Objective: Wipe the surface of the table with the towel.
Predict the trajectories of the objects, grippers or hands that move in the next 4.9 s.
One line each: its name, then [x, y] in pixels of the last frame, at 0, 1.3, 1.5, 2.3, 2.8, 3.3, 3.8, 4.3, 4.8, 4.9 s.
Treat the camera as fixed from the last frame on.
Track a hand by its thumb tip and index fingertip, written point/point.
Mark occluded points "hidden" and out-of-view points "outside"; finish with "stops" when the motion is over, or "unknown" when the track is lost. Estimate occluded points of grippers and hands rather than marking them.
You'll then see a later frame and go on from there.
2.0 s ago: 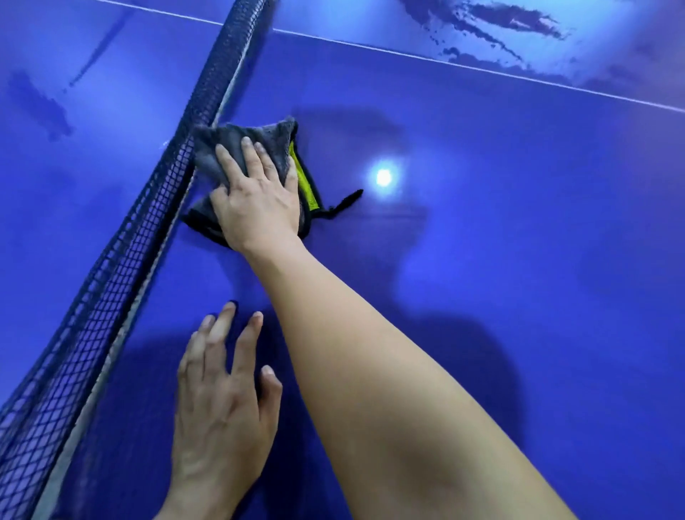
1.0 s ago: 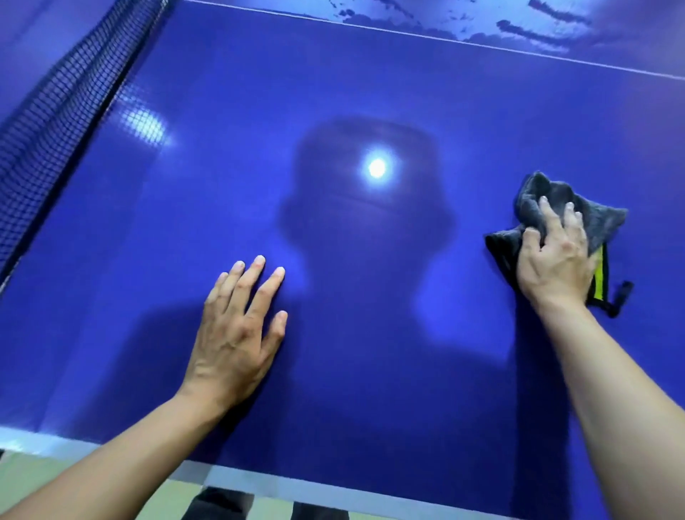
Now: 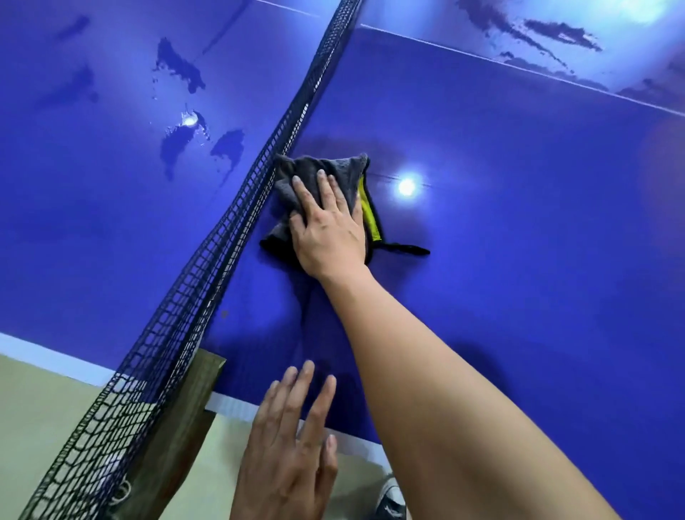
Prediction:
grey and yellow towel: [323, 208] [507, 299] [335, 285] [458, 381] [475, 418] [642, 458] outside [615, 287] [607, 263] [633, 217]
left hand: [326, 420]/[327, 380] [315, 486]/[311, 429] [255, 501]/[258, 441] [242, 502]/[253, 429] [334, 511]/[348, 438] outside/[435, 455] [500, 448]/[486, 399] [498, 408]/[479, 359] [534, 276]/[509, 246] [530, 275]/[508, 247]
right hand: [297, 211]/[301, 176] [476, 292]/[498, 258] [301, 292]/[313, 248] [421, 366]/[458, 330] [451, 432]/[457, 378] [607, 434]/[648, 407] outside [596, 291]/[604, 253] [588, 269]/[586, 232] [609, 215]/[618, 186]

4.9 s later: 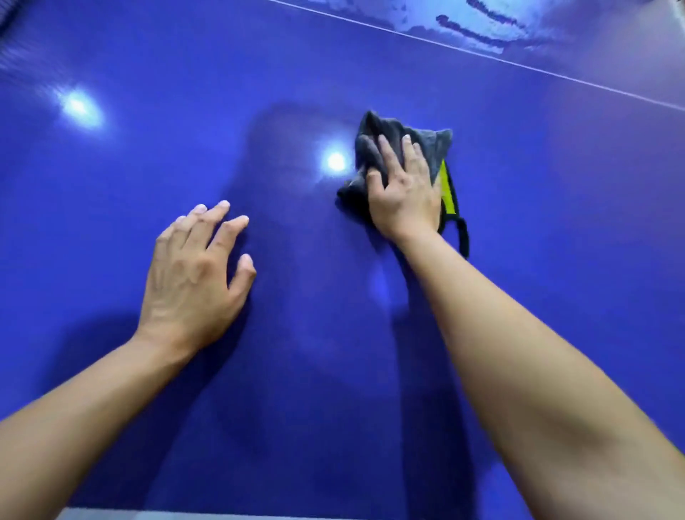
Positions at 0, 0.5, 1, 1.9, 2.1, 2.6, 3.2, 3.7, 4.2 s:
grey and yellow towel: [400, 174] [395, 145] [109, 446] hidden hidden hidden outside outside outside
left hand: [242, 258]/[235, 226] [138, 436]/[136, 378] outside unknown
right hand: [374, 174]/[385, 140] [370, 145]/[381, 117] [25, 519]/[60, 417] unknown

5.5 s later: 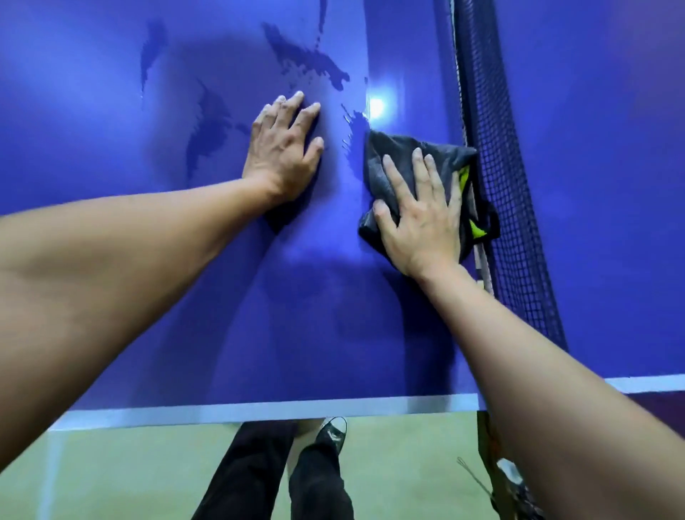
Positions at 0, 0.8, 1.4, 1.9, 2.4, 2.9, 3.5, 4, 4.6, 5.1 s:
grey and yellow towel: [421, 196] [365, 275] [361, 39] outside [336, 56] [308, 190] [276, 329] [246, 120] outside [186, 26]
left hand: [315, 141]/[310, 108] [254, 155]/[258, 127] [246, 23]/outside [245, 19]/[246, 0] unknown
right hand: [382, 204]/[392, 159] [321, 285]/[330, 236] [326, 44]/[335, 8] outside unknown

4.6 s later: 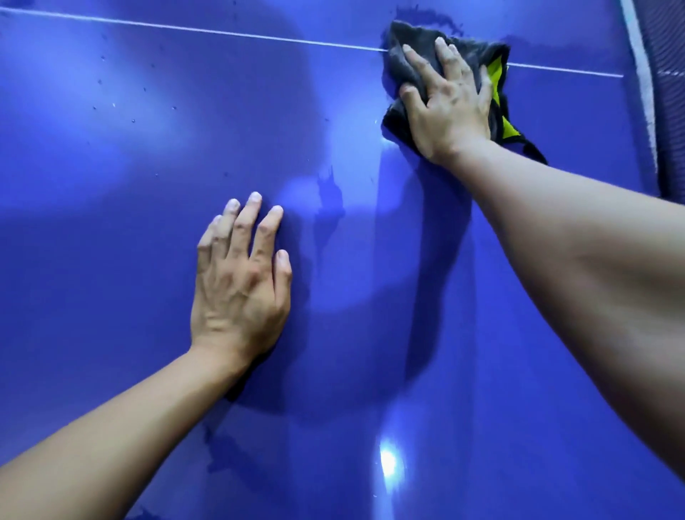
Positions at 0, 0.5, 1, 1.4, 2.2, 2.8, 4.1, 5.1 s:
grey and yellow towel: [447, 88] [365, 194] outside outside [305, 173] [319, 54] outside outside
left hand: [276, 252]/[268, 211] [256, 253]/[246, 211] [170, 443]/[171, 397] outside/[104, 487] [129, 220]/[136, 179] [131, 226]/[138, 181] outside outside
right hand: [409, 87]/[411, 51] [328, 208]/[316, 164] outside/[281, 491] outside [260, 170]/[266, 125] [277, 52]/[282, 16] outside outside

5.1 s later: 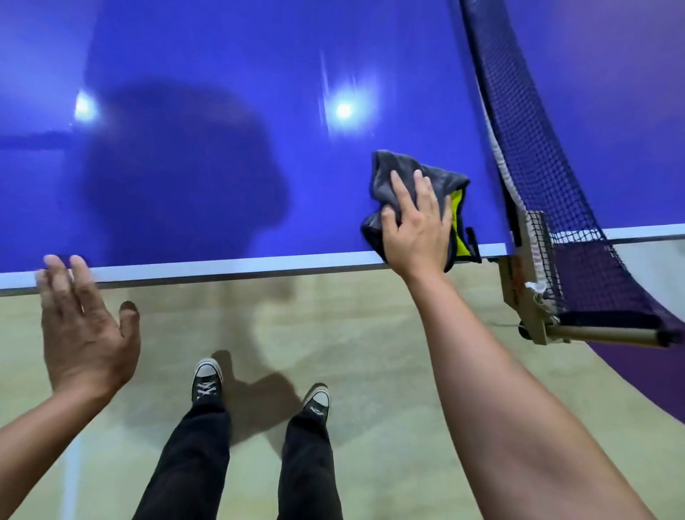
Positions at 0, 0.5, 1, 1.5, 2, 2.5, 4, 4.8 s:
grey and yellow towel: [417, 210] [466, 202] [340, 173] [399, 16] outside outside outside outside
left hand: [125, 300]/[71, 258] [112, 301]/[68, 260] [104, 195]/[110, 183] [260, 55]/[256, 55] outside outside [183, 37]/[173, 18] [193, 75]/[179, 55]
right hand: [390, 207]/[400, 175] [439, 189]/[460, 168] [318, 171]/[320, 140] [377, 11]/outside outside outside outside outside

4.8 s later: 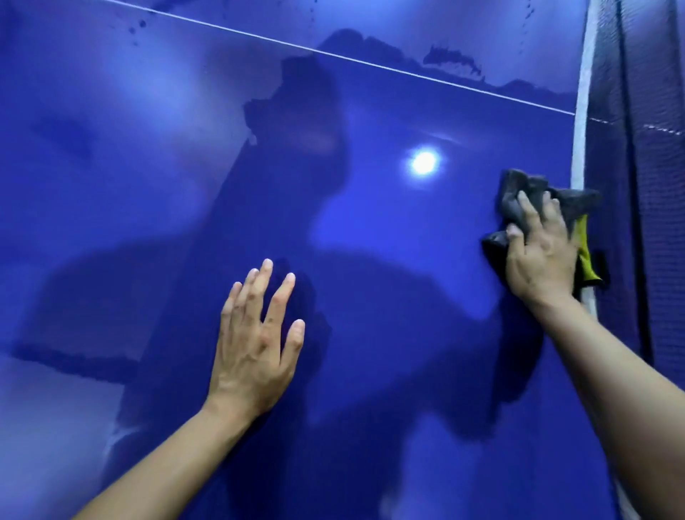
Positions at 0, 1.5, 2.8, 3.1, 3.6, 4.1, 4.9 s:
grey and yellow towel: [543, 234] [403, 263] [485, 369] [209, 353] [540, 452] [462, 474] outside
left hand: [295, 319]/[285, 278] [257, 434]/[261, 379] [221, 471]/[225, 415] outside outside outside outside
right hand: [512, 227]/[524, 198] [376, 262]/[390, 222] [454, 358]/[474, 322] [171, 371]/[175, 322] [508, 444]/[529, 403] [426, 458]/[453, 419] outside/[347, 479]

